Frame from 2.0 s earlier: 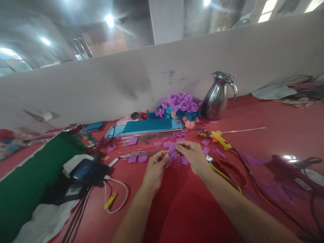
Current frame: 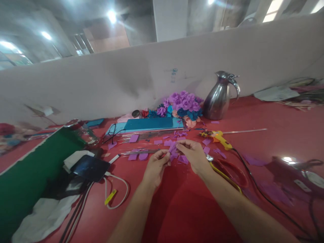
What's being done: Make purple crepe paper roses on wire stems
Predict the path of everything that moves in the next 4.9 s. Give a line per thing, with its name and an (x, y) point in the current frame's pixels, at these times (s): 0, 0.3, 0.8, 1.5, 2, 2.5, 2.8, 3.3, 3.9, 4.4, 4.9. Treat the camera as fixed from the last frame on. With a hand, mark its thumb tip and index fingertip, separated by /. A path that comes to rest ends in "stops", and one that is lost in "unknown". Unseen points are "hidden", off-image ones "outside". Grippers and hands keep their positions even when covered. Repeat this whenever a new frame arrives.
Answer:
small purple crepe paper strip: (173, 148) (172, 149) (172, 149) (166, 144) (166, 143) (164, 143) (163, 144) (163, 145) (160, 146) (160, 145) hidden
left hand: (173, 154)/(170, 155) (172, 153)/(170, 153) (172, 152)/(171, 153) (167, 151)/(164, 149) (163, 150)/(163, 152) (163, 150)/(163, 153) (163, 149)/(162, 150) (163, 150)/(163, 152) (162, 151)/(161, 155) (162, 152)/(160, 153) (162, 154)/(159, 156)
right hand: (176, 144)/(175, 146) (175, 144)/(174, 146) (173, 149)/(173, 149) (167, 158)/(167, 155) (165, 156)/(164, 157) (165, 158)/(163, 158) (166, 158)/(163, 160) (166, 159)/(163, 161) stops

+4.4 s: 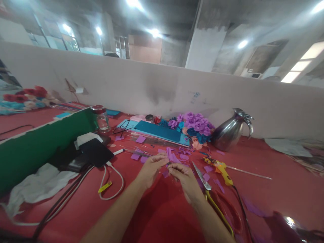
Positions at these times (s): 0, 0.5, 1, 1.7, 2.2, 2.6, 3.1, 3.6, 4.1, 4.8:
wire stem with purple tip: (168, 163) (167, 162) (168, 163) (167, 163) (170, 165) (170, 163) (170, 164) (125, 149) (123, 155) (126, 154)
left hand: (170, 161)/(168, 161) (170, 163)/(166, 164) (170, 164)/(167, 165) (171, 168)/(165, 167) (172, 169)/(167, 166) (170, 165)/(169, 165) (172, 167)/(170, 165) (130, 147)/(127, 157) (129, 152)/(130, 151) (129, 155)/(132, 153)
right hand: (169, 169)/(167, 171) (169, 169)/(167, 171) (167, 169)/(165, 171) (166, 171)/(164, 173) (168, 170)/(166, 176) (168, 170)/(163, 172) (168, 170)/(165, 174) (174, 171)/(171, 171) (146, 169)/(145, 168) (145, 165)/(142, 162)

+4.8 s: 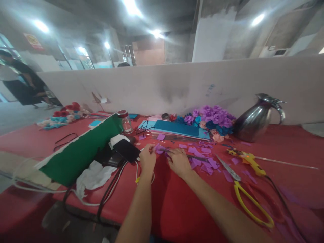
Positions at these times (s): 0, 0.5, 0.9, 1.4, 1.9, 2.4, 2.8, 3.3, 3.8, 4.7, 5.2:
yellow-handled scissors: (238, 184) (238, 184) (238, 184) (238, 184) (244, 189) (249, 199) (250, 200) (252, 202) (253, 204) (257, 206) (247, 195)
wire stem with purple tip: (151, 149) hidden hidden hidden hidden (195, 161) (197, 161) (196, 161) (194, 159) (191, 158) (190, 158)
folded purple crepe paper petal piece: (168, 153) (190, 157) (197, 164) (194, 160) (195, 163) (211, 162) (215, 163) (215, 165) (214, 168) (209, 169) (209, 170)
right hand: (170, 158)/(166, 156) (193, 161)/(193, 163) (202, 164)/(200, 162) (251, 194)/(240, 180) (254, 201)/(245, 178) (253, 207)/(234, 187) (251, 208)/(231, 187) (253, 206)/(234, 189) unknown

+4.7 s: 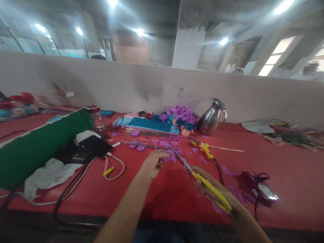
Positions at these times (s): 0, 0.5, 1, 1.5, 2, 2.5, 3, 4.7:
yellow-handled scissors: (196, 176) (194, 172) (193, 169) (191, 167) stops
folded purple crepe paper petal piece: (169, 155) (168, 156) (165, 153) (160, 152) (155, 138) (149, 136) (149, 136) (151, 139)
left hand: (170, 156)/(164, 154) (169, 157)/(163, 155) (168, 155)/(162, 153) (163, 153)/(158, 154) (158, 138)/(151, 142) (151, 135)/(147, 140) (152, 136)/(147, 141) (152, 139)/(149, 140)

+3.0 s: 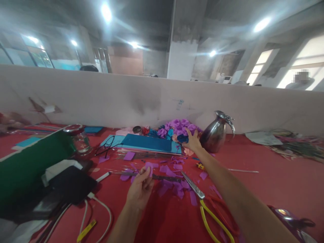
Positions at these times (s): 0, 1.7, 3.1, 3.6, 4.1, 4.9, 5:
bunch of purple and blue paper roses: (182, 130) hidden (298, 178) stops
peach paper rose: hidden (183, 158) (183, 158) (203, 179) (194, 159) (183, 136) (181, 133)

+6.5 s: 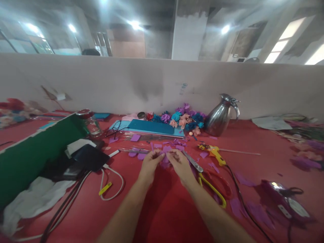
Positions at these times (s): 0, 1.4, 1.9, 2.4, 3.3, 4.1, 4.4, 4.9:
yellow hot glue gun: (214, 152) (214, 152) (214, 152) (215, 148) (179, 169) (175, 169) (178, 167) (180, 167)
wire stem with purple tip: (152, 148) (149, 147) (150, 148) (151, 150) (154, 155) stops
folded purple crepe paper petal piece: (166, 157) (162, 155) (163, 156) (163, 162) (158, 169) stops
left hand: (167, 154)/(164, 155) (164, 152)/(161, 154) (165, 155)/(163, 155) (163, 161)/(161, 161) (156, 168)/(156, 168) (156, 172)/(156, 169) stops

